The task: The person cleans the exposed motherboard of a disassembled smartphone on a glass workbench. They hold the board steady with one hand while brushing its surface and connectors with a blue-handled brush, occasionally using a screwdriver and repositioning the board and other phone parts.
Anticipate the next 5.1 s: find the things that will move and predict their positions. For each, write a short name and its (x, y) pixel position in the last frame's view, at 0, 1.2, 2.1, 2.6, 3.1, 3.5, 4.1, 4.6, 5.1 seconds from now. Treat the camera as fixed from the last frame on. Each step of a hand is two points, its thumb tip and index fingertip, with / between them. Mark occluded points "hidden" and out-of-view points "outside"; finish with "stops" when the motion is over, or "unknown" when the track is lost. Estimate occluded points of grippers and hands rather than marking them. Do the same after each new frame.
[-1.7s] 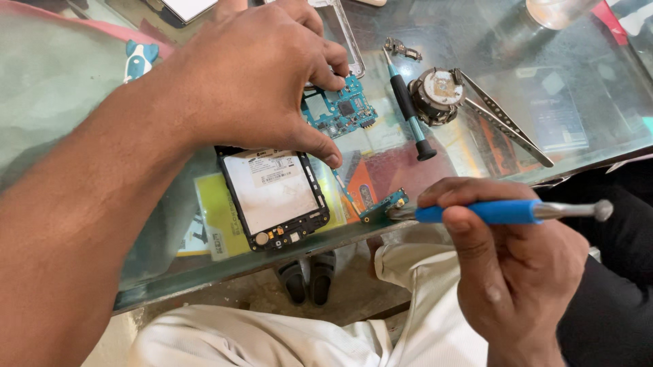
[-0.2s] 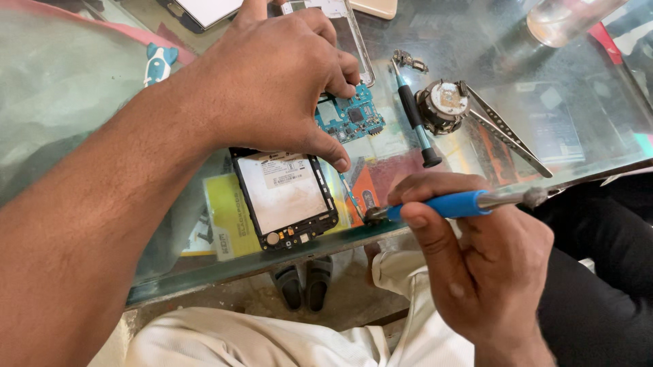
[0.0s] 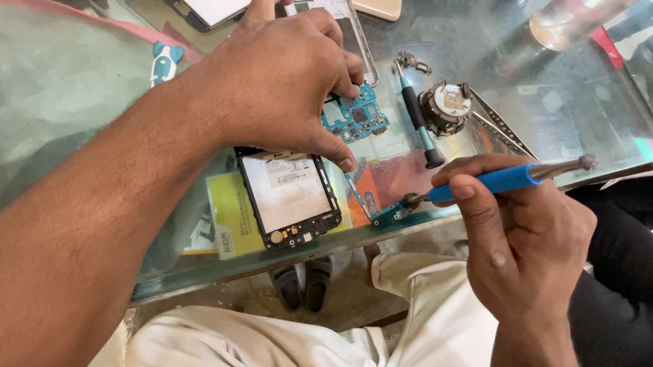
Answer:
blue-handled brush: (492, 181) (471, 174) (509, 190) (492, 213) (513, 193) (499, 193) (466, 242) (481, 234) (504, 234)
right hand: (459, 170)/(459, 174) (427, 171)/(430, 168) (465, 176)/(463, 177) (460, 189)/(461, 190) (476, 181)/(475, 179) (481, 179)/(477, 180) (438, 230)/(440, 218) (442, 229)/(443, 218) (460, 222)/(454, 216)

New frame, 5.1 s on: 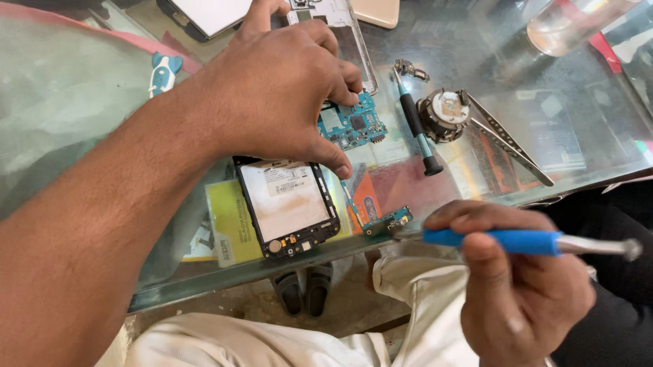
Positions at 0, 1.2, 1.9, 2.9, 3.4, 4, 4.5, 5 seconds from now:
blue-handled brush: (505, 242) (485, 139) (449, 167) (467, 157) (457, 152) (432, 153) (443, 138) (440, 136)
blue phone motherboard: (352, 123) (351, 158) (347, 166) (352, 167) (356, 158) stops
silver phone mid-frame: (342, 37) (342, 37) (342, 37) (324, 31) (322, 37) stops
left hand: (341, 180)/(348, 105) (320, 145)/(349, 138) (334, 139)/(339, 134) (323, 171)/(354, 157) (336, 176)/(357, 152) (331, 173)/(356, 148) (322, 175)/(359, 152) (322, 176)/(366, 152)
right hand: (460, 230)/(454, 224) (449, 137)/(464, 118) (416, 160)/(429, 151) (425, 151)/(436, 138) (426, 152)/(428, 145) (403, 161)/(405, 140) (402, 156)/(432, 108) (400, 151)/(417, 120)

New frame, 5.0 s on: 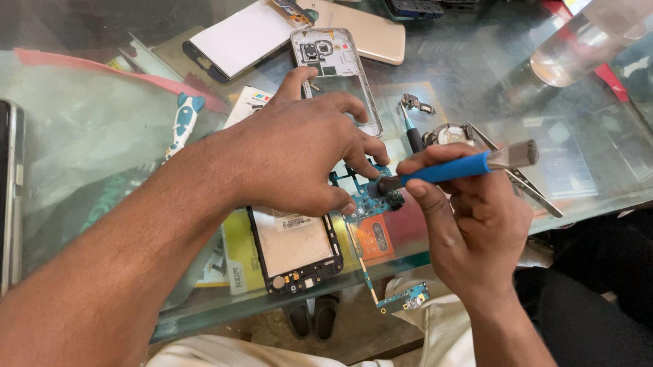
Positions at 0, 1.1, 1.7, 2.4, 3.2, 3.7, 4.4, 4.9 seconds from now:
blue-handled brush: (449, 171) (444, 184) (438, 200) (442, 190) (452, 180) (443, 190) (454, 206) (439, 250)
blue phone motherboard: (364, 194) (365, 193) (367, 192) (371, 187) (371, 186) stops
left hand: (334, 208)/(376, 184) (341, 213)/(372, 182) (339, 207)/(374, 180) (340, 204)/(371, 174) (342, 205)/(374, 174) (343, 203)/(372, 174) (345, 205)/(376, 174) (348, 207)/(377, 175)
right hand: (410, 185)/(426, 156) (406, 198)/(425, 175) (400, 203)/(425, 179) (403, 204)/(429, 180) (402, 204)/(427, 178) (394, 209)/(424, 182) (404, 210)/(439, 192) (394, 223)/(440, 235)

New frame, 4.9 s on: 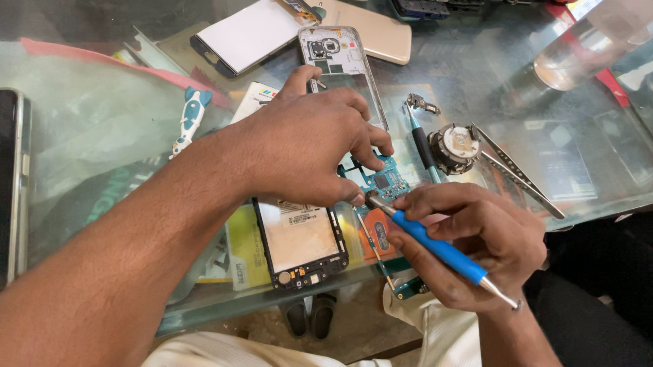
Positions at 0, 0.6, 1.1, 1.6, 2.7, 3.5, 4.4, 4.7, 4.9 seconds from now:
blue-handled brush: (439, 248) (452, 251) (460, 234) (461, 231) (445, 257) (452, 249) (449, 252) (437, 248) (436, 240)
left hand: (349, 205)/(379, 173) (352, 203)/(383, 171) (356, 207)/(381, 172) (355, 208)/(380, 172) (348, 203)/(380, 173) (354, 209)/(381, 175) (342, 194)/(380, 174) stops
right hand: (395, 220)/(440, 233) (409, 226)/(439, 231) (412, 209)/(441, 216) (419, 220)/(432, 209) (412, 235)/(426, 224) (410, 236)/(424, 226) (413, 230)/(428, 226) (403, 227)/(419, 221) (400, 228)/(415, 221)

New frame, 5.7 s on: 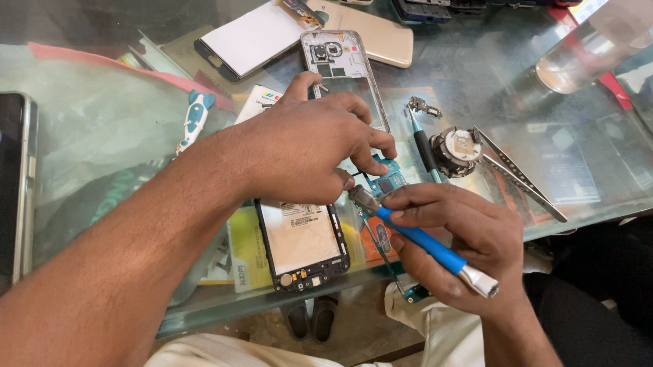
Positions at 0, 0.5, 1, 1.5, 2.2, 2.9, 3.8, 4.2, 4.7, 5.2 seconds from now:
blue-handled brush: (420, 239) (443, 244) (459, 258) (451, 255) (462, 189) (449, 201) (460, 205) (448, 207) (465, 205) (455, 208)
right hand: (410, 240)/(407, 215) (419, 237)/(419, 224) (429, 246)/(429, 233) (434, 250)/(429, 232) (432, 204)/(445, 174) (417, 213)/(425, 188) (420, 221)/(427, 198) (419, 221)/(426, 198) (423, 219)/(431, 196) (423, 218)/(429, 196)

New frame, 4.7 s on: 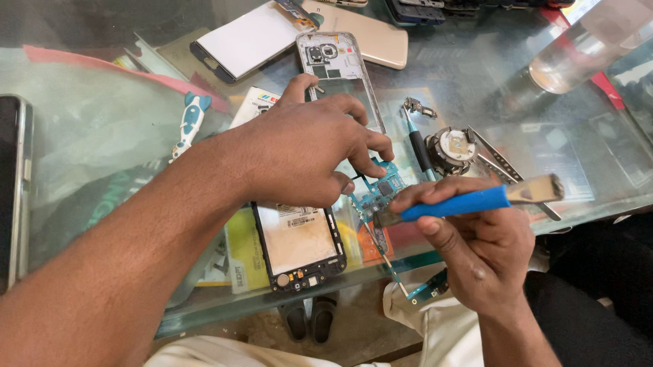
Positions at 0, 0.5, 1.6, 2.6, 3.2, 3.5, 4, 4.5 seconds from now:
blue-handled brush: (461, 204) (452, 207) (475, 182) (549, 173) (480, 184) (473, 184) (484, 165) (455, 181)
left hand: (332, 188)/(378, 179) (335, 189)/(379, 179) (339, 189)/(380, 179) (337, 190)/(383, 182) (331, 196)/(370, 184) (342, 207)/(371, 184) (338, 206)/(377, 186) (344, 201)/(395, 135)
right hand: (421, 218)/(428, 196) (420, 217)/(426, 196) (428, 201)/(442, 179) (491, 174)/(510, 163) (440, 189)/(581, 145) (431, 192)/(532, 162) (441, 173)/(556, 119) (426, 188)/(533, 120)

